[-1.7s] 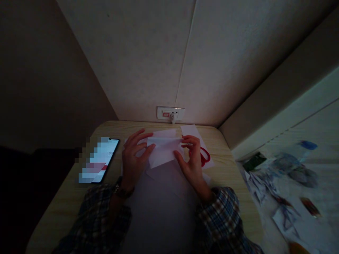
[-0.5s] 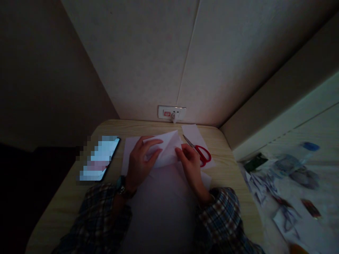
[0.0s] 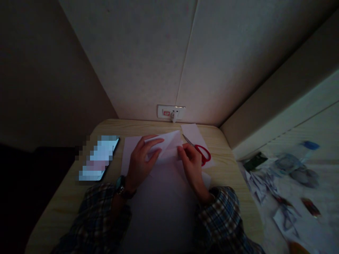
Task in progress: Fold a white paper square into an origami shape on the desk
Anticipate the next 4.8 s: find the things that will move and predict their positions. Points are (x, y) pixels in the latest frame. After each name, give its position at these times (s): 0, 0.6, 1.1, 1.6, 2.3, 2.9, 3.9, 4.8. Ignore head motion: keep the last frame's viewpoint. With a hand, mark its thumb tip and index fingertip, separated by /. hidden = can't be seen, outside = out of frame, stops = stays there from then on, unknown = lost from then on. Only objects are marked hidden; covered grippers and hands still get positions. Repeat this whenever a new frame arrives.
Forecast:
white paper square: (166, 150) (164, 152) (165, 152) (170, 148) (165, 145) (164, 152) (165, 154) (166, 158)
left hand: (159, 149)/(162, 141) (156, 147)/(156, 135) (157, 146)/(158, 139) (160, 147)/(155, 134) (158, 147)/(158, 142) (158, 148)/(155, 135) (161, 150)/(164, 144) (161, 150)/(165, 147)
right hand: (178, 147)/(177, 156) (180, 147)/(180, 148) (183, 149)/(177, 148) (183, 146)/(183, 137) (176, 150)/(174, 144) (183, 147)/(185, 147) (174, 150)/(174, 154) (176, 154)/(174, 154)

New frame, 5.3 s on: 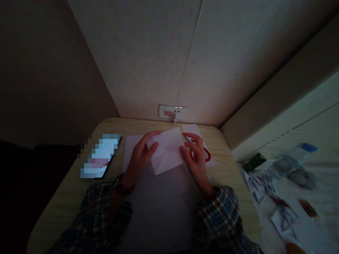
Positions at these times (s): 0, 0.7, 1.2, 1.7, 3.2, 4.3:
white paper square: (167, 150) (167, 151) (174, 147) (169, 149) (165, 157) (167, 151)
left hand: (158, 143)/(160, 134) (153, 140)/(158, 134) (152, 137)/(167, 142) (160, 144)/(160, 134) (162, 148)/(162, 148) (155, 141)/(165, 139)
right hand: (182, 147)/(180, 150) (185, 144)/(181, 136) (184, 144)/(182, 147) (182, 147)/(184, 142) (176, 151)/(174, 151) (177, 149)/(176, 153)

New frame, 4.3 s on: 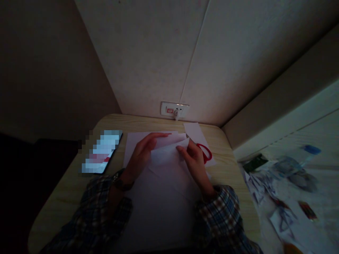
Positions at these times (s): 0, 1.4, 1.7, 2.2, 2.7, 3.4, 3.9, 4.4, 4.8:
white paper square: (168, 149) (173, 148) (173, 149) (170, 153) (172, 151) (168, 164) (168, 161) (169, 164) (170, 167)
left hand: (157, 138)/(166, 136) (159, 143)/(173, 141) (166, 145)/(168, 143) (161, 145)/(168, 144) (158, 138)/(168, 144) (165, 148)/(167, 143) (167, 146)/(167, 146) (169, 149)/(167, 151) (171, 152)/(171, 154)
right hand: (178, 147)/(177, 151) (187, 145)/(187, 143) (186, 144)/(185, 142) (186, 148)/(181, 147) (188, 144)/(184, 140) (189, 148)/(178, 148) (179, 147)/(177, 147) (176, 149)/(177, 150) (175, 153)/(175, 154)

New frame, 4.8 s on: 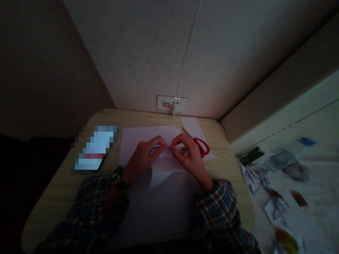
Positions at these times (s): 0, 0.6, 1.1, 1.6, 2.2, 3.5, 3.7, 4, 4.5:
white paper square: (166, 162) (165, 157) (165, 161) (166, 160) (170, 151) (161, 136) stops
left hand: (167, 147)/(167, 149) (162, 140)/(160, 143) (166, 146)/(168, 146) (160, 144)/(161, 145) (164, 144)/(163, 135) (151, 129)/(154, 128) (151, 131)/(155, 127) (150, 131)/(147, 114) (155, 135)/(154, 120)
right hand: (171, 147)/(172, 148) (179, 143)/(179, 140) (170, 146)/(171, 147) (172, 146)/(174, 149) (179, 139)/(181, 142) (169, 147)/(169, 148) (173, 142)/(176, 140) (177, 138)/(173, 142) (173, 141)/(176, 142)

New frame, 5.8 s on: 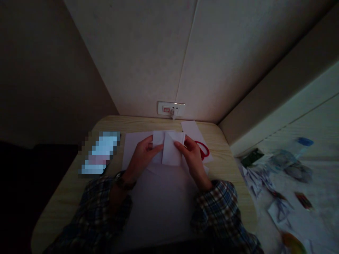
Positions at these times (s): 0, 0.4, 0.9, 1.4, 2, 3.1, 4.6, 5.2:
white paper square: (168, 147) (166, 149) (161, 147) (156, 146) (156, 147) (165, 155) stops
left hand: (166, 146)/(165, 139) (163, 145)/(163, 138) (161, 144)/(157, 139) (157, 141)/(153, 136) (157, 141)/(153, 136) (167, 148)/(163, 149) (165, 147)/(162, 146) (165, 147)/(161, 147)
right hand: (175, 144)/(175, 144) (176, 144)/(174, 146) (164, 152)/(168, 150) (167, 149)/(172, 156) (165, 153)/(168, 157) (172, 147)/(174, 151) (176, 144)/(177, 148) (175, 144)/(177, 148)

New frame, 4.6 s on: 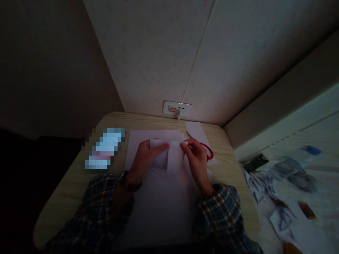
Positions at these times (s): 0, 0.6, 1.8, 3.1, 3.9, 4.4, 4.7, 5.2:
white paper square: (169, 153) (168, 155) (165, 152) (170, 151) (170, 154) (170, 159) (169, 168) (166, 163)
left hand: (170, 146)/(167, 146) (171, 147)/(166, 146) (164, 140)/(159, 142) (162, 141)/(160, 144) (165, 143)/(161, 147) (167, 147)/(164, 151) (169, 151)/(166, 156) (165, 147)/(161, 150)
right hand: (182, 145)/(182, 148) (181, 144)/(182, 148) (175, 147)/(178, 155) (180, 144)/(183, 154) (181, 144)/(184, 153) (177, 147)/(179, 154) (176, 148)/(182, 157) (175, 149)/(178, 158)

